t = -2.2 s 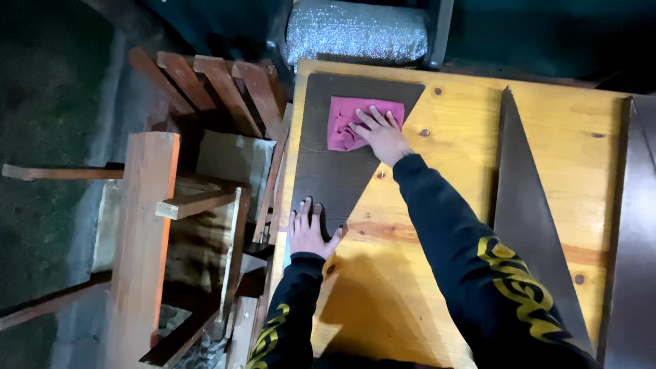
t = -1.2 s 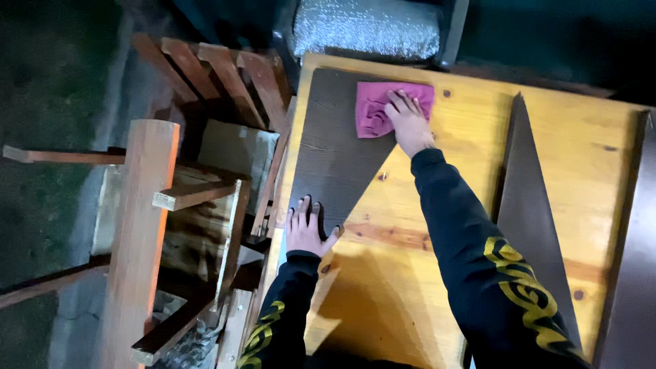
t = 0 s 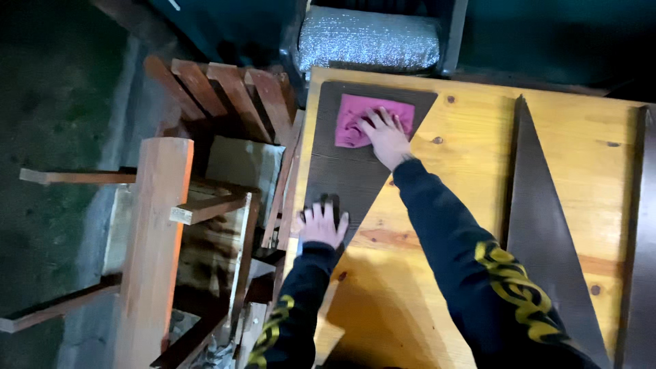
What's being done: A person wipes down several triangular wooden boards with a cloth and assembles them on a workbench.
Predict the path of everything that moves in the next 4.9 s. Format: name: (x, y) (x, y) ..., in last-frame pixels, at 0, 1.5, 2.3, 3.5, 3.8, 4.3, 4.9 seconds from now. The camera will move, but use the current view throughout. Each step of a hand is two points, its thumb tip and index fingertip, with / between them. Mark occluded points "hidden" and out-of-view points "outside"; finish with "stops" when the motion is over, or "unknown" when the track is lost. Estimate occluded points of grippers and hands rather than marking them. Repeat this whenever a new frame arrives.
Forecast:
pink cloth: (371, 120) (352, 125) (365, 132) (482, 308) (603, 344) outside outside
left hand: (348, 218)/(330, 202) (347, 210)/(333, 188) (346, 210)/(332, 189) (469, 281)/(455, 254) (605, 323)/(596, 299) outside outside
right hand: (379, 139)/(357, 123) (354, 141)/(335, 122) (366, 150)/(350, 126) (517, 318)/(505, 310) outside/(647, 365) outside outside

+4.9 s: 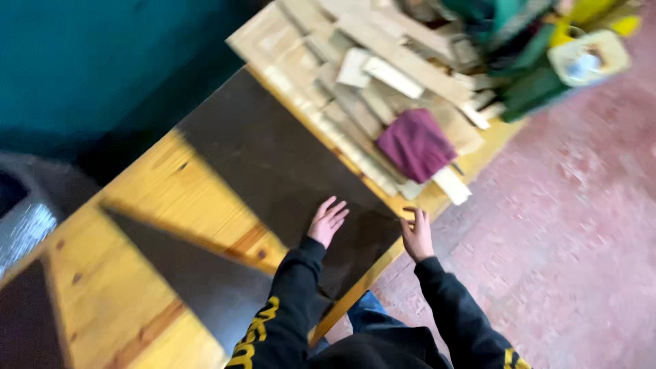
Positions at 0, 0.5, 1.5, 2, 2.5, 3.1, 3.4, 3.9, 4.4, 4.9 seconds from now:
dark brown triangular board: (28, 323) (28, 323) outside outside (28, 287) (137, 240) (162, 211) (173, 183) (184, 202) (200, 201)
dark brown triangular board: (200, 287) (200, 287) (200, 287) (200, 287) (200, 287) (200, 287) (200, 287) (225, 296) stops
left hand: (336, 207)/(334, 195) (141, 359)/outside outside outside (94, 282)/(133, 260) (174, 250)/(196, 255) (187, 245)/(197, 242) (253, 297)/(206, 301) (257, 297)/(209, 300) (251, 296)/(206, 302)
right hand: (400, 217)/(405, 206) (242, 314)/(238, 309) outside/(129, 363) (116, 299)/(140, 298) (189, 290)/(175, 309) (229, 234)/(237, 229) (234, 182)/(248, 194) (208, 153)/(222, 170) (219, 176)/(236, 189) (231, 183)/(251, 188)

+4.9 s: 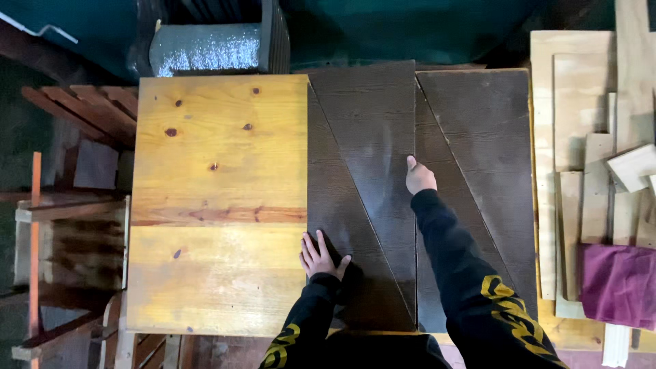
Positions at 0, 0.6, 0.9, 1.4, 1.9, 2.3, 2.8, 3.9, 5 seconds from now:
pink cloth: (619, 285) (619, 285) (619, 285) (619, 285) (619, 285) (619, 285) (619, 285) (619, 281) (420, 293)
dark brown triangular board: (378, 149) (383, 152) (380, 158) (379, 161) stops
left hand: (351, 256)/(317, 229) (353, 257)/(319, 228) (351, 258)/(318, 229) (351, 259)/(322, 227) (348, 252)/(325, 225) (322, 289)/(314, 265) outside/(259, 368) (369, 330)/(373, 320) (362, 313)/(361, 286)
right hand: (409, 156)/(413, 170) (411, 162)/(420, 175) (410, 178)/(413, 186) (410, 212)/(416, 205) (429, 284)/(433, 276) (409, 304)/(415, 298) (385, 347)/(389, 341) (595, 319)/(601, 291) (388, 310)/(396, 283)

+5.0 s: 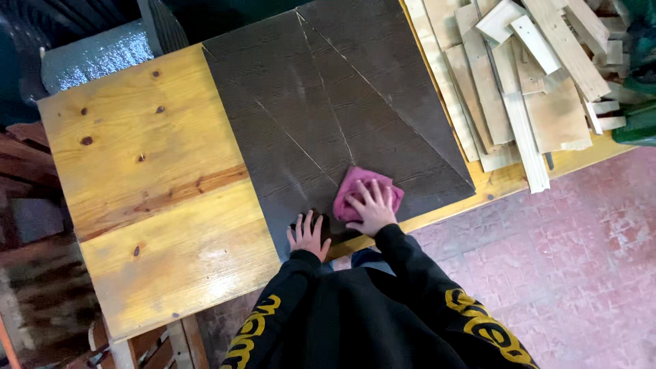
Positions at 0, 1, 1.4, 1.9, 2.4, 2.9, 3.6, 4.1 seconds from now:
pink cloth: (367, 196) (362, 199) (365, 194) (361, 180) (350, 173) (344, 176) (341, 159) (330, 156)
left hand: (329, 239)/(321, 216) (327, 240)/(310, 212) (327, 239)/(310, 212) (326, 239)/(311, 213) (318, 236)/(311, 214) (319, 234)/(313, 215) (310, 202)/(281, 183) (311, 207)/(285, 184)
right hand: (348, 225)/(347, 199) (354, 211)/(350, 197) (360, 212)/(355, 192) (360, 200)/(353, 179) (348, 192)/(341, 173) (339, 195)/(336, 174) (335, 182)/(333, 160) (325, 180)/(322, 158)

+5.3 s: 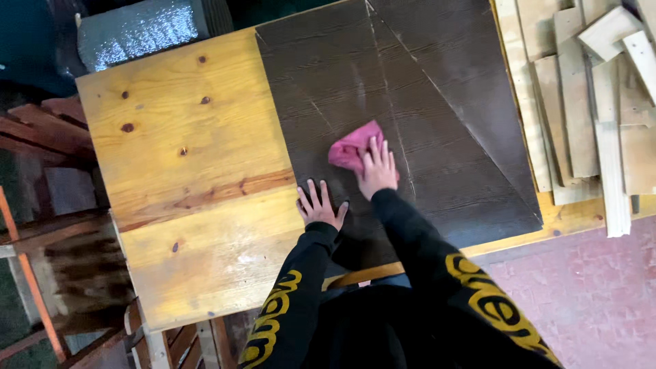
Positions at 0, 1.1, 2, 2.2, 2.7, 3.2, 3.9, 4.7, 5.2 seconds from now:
pink cloth: (361, 149) (368, 159) (369, 120) (376, 136) (377, 117) (369, 116) (378, 120) (359, 132) (363, 136)
right hand: (357, 168)/(362, 146) (356, 176)/(369, 154) (369, 144)/(368, 120) (371, 159)/(374, 134) (373, 143)/(376, 117) (365, 139)/(368, 114) (369, 143)/(377, 119) (349, 152)/(349, 125) (358, 154)/(354, 129)

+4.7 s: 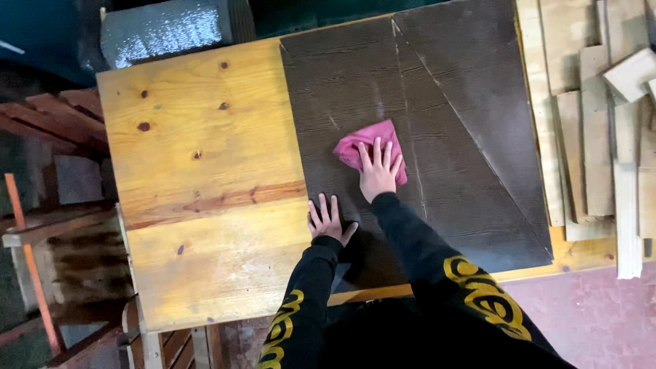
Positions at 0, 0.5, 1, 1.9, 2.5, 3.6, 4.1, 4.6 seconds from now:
pink cloth: (372, 150) (375, 154) (384, 142) (356, 132) (351, 121) (352, 125) (370, 125) (382, 118)
left hand: (357, 225)/(334, 194) (354, 226)/(331, 195) (353, 226)/(331, 195) (351, 184)/(324, 159) stops
right hand: (360, 169)/(363, 142) (369, 171)/(367, 146) (375, 159)/(374, 132) (345, 150)/(336, 128) (343, 138)/(337, 113) (346, 133)/(341, 116) (352, 140)/(357, 118) (364, 134)/(369, 113)

